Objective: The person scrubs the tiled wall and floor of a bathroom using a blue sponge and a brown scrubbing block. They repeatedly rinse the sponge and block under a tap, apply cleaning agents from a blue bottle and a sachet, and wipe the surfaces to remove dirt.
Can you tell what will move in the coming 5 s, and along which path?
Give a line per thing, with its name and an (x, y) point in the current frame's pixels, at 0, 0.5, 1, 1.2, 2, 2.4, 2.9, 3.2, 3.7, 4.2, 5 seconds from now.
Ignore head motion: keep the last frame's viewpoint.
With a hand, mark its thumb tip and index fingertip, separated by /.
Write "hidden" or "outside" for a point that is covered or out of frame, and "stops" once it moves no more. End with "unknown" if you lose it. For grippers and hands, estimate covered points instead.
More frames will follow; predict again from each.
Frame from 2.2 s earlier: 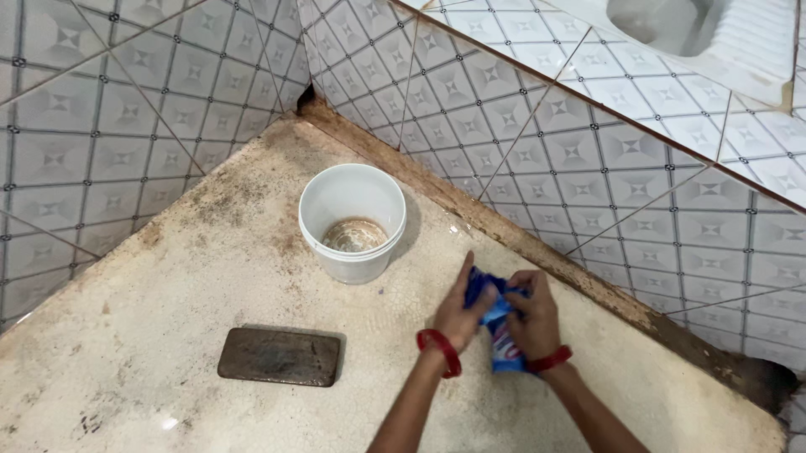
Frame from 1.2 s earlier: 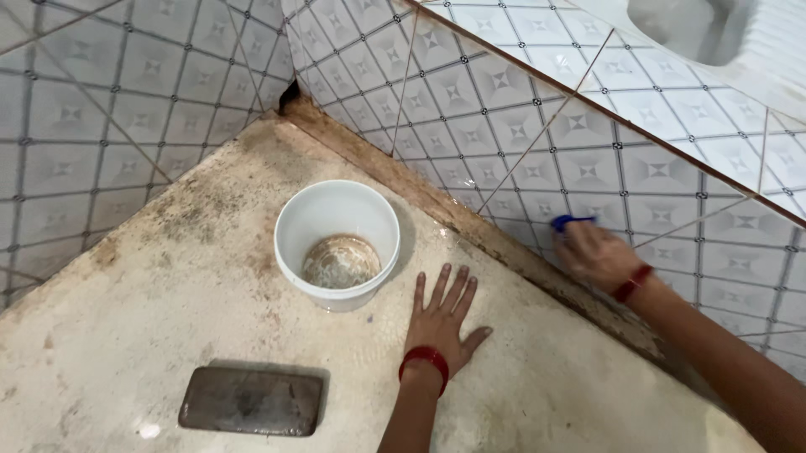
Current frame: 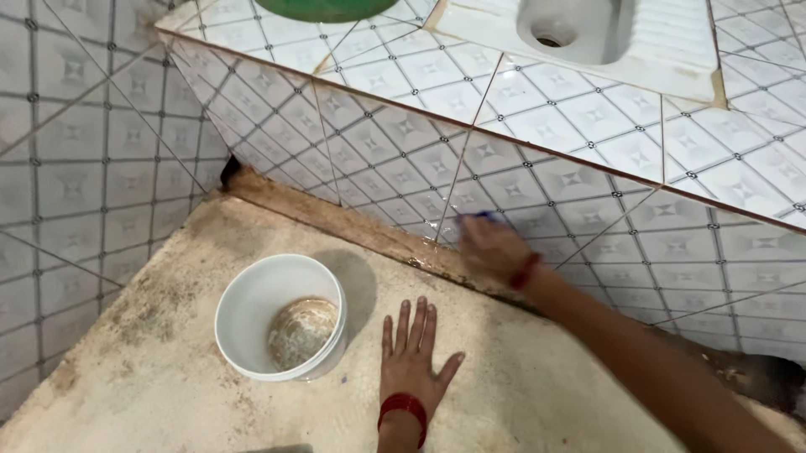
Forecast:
blue detergent sachet: (479, 220) (506, 231) (524, 244) (483, 241) (475, 244) (447, 233) (476, 258) (525, 262) (535, 270) (519, 240) (498, 223)
left hand: (463, 352)/(430, 301) (464, 350)/(432, 301) (458, 349)/(427, 298) (464, 348)/(431, 299) (446, 350)/(413, 303) (452, 353)/(419, 305) (462, 351)/(429, 303) (467, 350)/(435, 301) (474, 345)/(441, 299) (460, 346)/(429, 301) (446, 345)/(414, 300)
right hand: (473, 234)/(472, 226) (500, 270)/(490, 256) (517, 285)/(510, 272) (474, 279)/(465, 250) (485, 274)/(465, 262) (458, 267)/(439, 252) (473, 281)/(469, 270) (534, 289)/(523, 275) (540, 285)/(524, 280) (528, 282)/(523, 265) (525, 271)/(506, 256)

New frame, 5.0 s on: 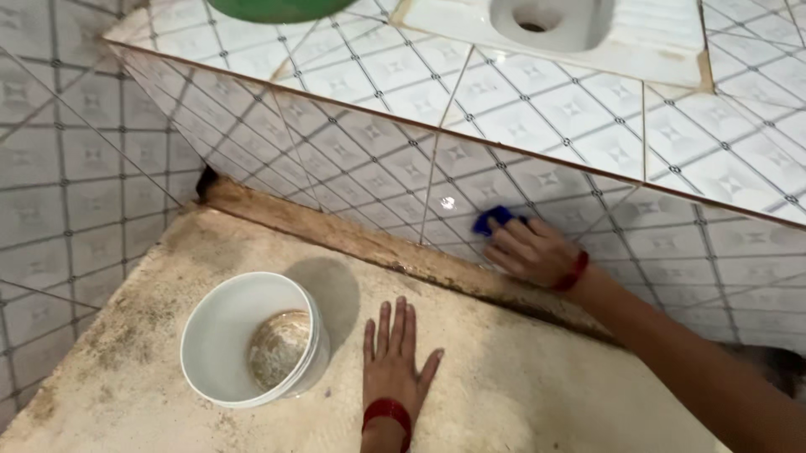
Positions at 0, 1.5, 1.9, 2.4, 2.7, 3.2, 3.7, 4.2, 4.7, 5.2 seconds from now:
blue detergent sachet: (494, 221) (466, 158) (437, 150) (340, 130) (564, 169) (473, 211) (446, 173) (592, 299) (382, 342) (672, 391)
left hand: (440, 349)/(406, 304) (448, 349)/(413, 305) (449, 350)/(413, 307) (453, 350)/(419, 307) (452, 343)/(416, 300) (447, 347)/(413, 305) (439, 348)/(403, 305) (434, 346)/(403, 303) (421, 401)/(386, 367) (470, 452)/(412, 371)
right hand: (522, 270)/(502, 255) (470, 178)/(456, 175) (440, 176)/(431, 171) (365, 135)/(350, 128) (540, 182)/(534, 167) (500, 229)/(464, 217) (462, 201)/(443, 196) (611, 333)/(585, 315) (376, 356)/(380, 335) (645, 384)/(643, 356)

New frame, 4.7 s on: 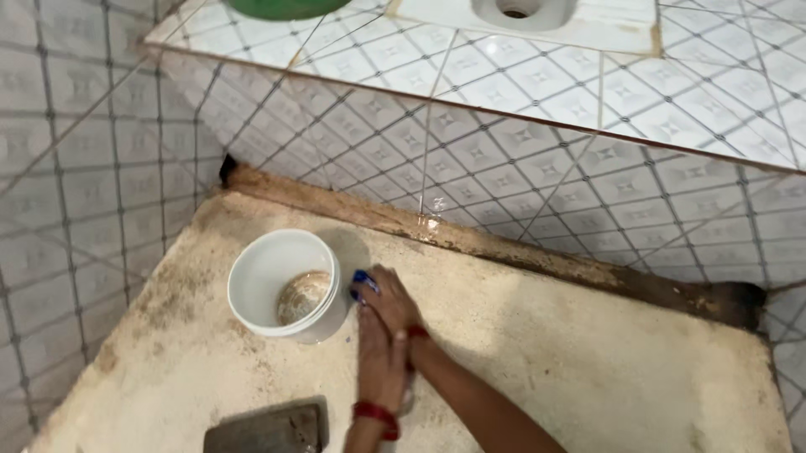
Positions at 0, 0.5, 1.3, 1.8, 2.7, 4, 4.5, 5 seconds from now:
blue detergent sachet: (364, 283) (610, 306) (542, 289) (534, 310) (660, 328) (413, 288) (716, 292) (672, 284)
left hand: (400, 329)/(368, 306) (445, 370)/(392, 307) (451, 380)/(386, 300) (448, 385)/(378, 298) (500, 378)/(518, 307) (433, 353)/(405, 296) (499, 372)/(500, 293) (490, 358)/(490, 292)
right hand: (359, 294)/(363, 278) (588, 302)/(587, 281) (539, 290)/(544, 270) (527, 316)/(514, 294) (665, 348)/(658, 321) (440, 291)/(435, 263) (708, 301)/(736, 294) (680, 277)/(697, 283)

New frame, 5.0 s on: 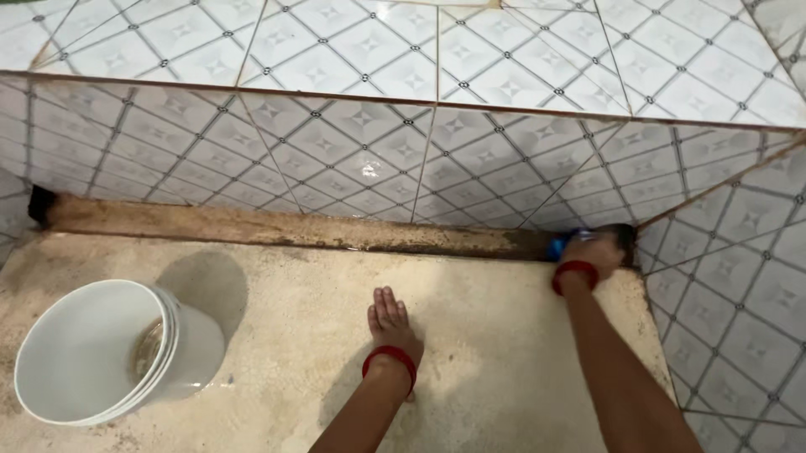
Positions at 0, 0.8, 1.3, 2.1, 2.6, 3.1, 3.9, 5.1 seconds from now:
small white plastic bucket: (113, 352) (113, 352) (113, 352) (113, 352) (113, 352) (113, 352) outside hidden
blue detergent sachet: (569, 245) (535, 247) (501, 252) (552, 253) (321, 308) (336, 319) (225, 361) hidden
left hand: (408, 369)/(395, 300) (399, 395)/(397, 303) (395, 398)/(392, 304) (370, 397)/(329, 305) (311, 377)/(257, 323) (247, 452)/(216, 376) outside unknown
right hand: (575, 237)/(590, 241) (553, 235)/(556, 236) (510, 244)/(515, 235) (526, 247)/(519, 238) (321, 344)/(311, 312) (292, 387)/(274, 372) outside unknown

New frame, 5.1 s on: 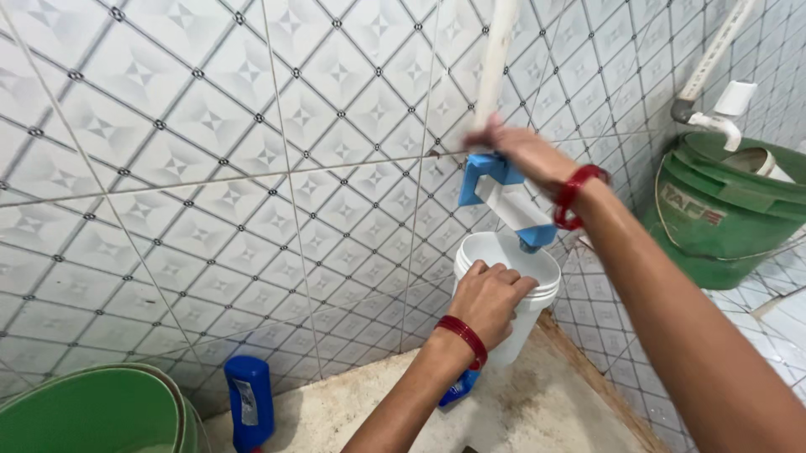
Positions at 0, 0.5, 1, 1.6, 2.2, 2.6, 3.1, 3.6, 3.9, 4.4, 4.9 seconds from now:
small white plastic bucket: (508, 296) (506, 303) (492, 351) (507, 377) (477, 369) (477, 369) (477, 369) (482, 360) (482, 365) (477, 376) (420, 386)
brown scrubbing brush block: (469, 449) (469, 449) (469, 449) (469, 449) (469, 449) (469, 449) (469, 449) (495, 443) (537, 368) (487, 332) (477, 339)
blue tap handle: (494, 166) (513, 159) stops
left hand: (508, 315)/(529, 289) (505, 324)/(524, 300) (495, 367)/(502, 362) (495, 398)/(495, 405) (473, 327)/(491, 325) (473, 319)/(497, 323) (490, 343)/(496, 347) (478, 373)/(470, 360) (476, 368)/(472, 359) (464, 422)/(473, 415) (423, 424)/(425, 416)
right hand: (497, 118)/(480, 140) (554, 120)/(527, 168) (506, 292)/(502, 291) (495, 324)/(494, 325) (491, 314)/(491, 319) (487, 320)/(483, 324) (488, 359)/(479, 350) outside/(507, 437) (539, 387)/(543, 377) (486, 355)/(478, 320) (475, 357)/(473, 322)

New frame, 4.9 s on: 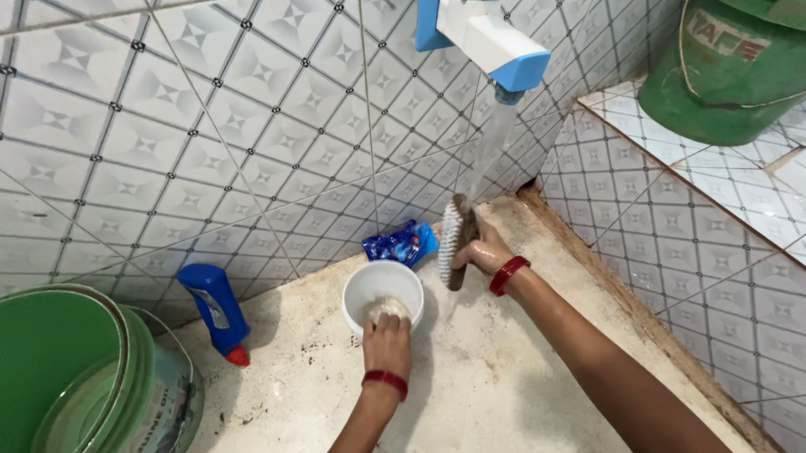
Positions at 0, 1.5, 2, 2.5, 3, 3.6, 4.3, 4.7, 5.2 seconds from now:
small white plastic bucket: (383, 299) (387, 287) (427, 268) (479, 280) (468, 271) (523, 316) (693, 55) (603, 197) (585, 310)
brown scrubbing brush block: (457, 242) (488, 256) (505, 270) (525, 329) (536, 337) (557, 352) hidden hidden hidden
left hand: (400, 333)/(403, 324) (399, 262)/(419, 235) (473, 266)/(477, 256) (448, 311)/(458, 308) (444, 302)/(454, 290) (445, 210)/(453, 210) (466, 121)/(489, 115) (466, 130)/(474, 129) (469, 131)/(479, 132)
right hand: (455, 262)/(454, 222) (464, 255)/(472, 241) (481, 239)/(482, 251) (505, 318)/(519, 316) (491, 300)/(478, 273) (491, 293)/(488, 276) (622, 59)/(616, 45) (533, 189)/(530, 178) (530, 247)/(517, 228)

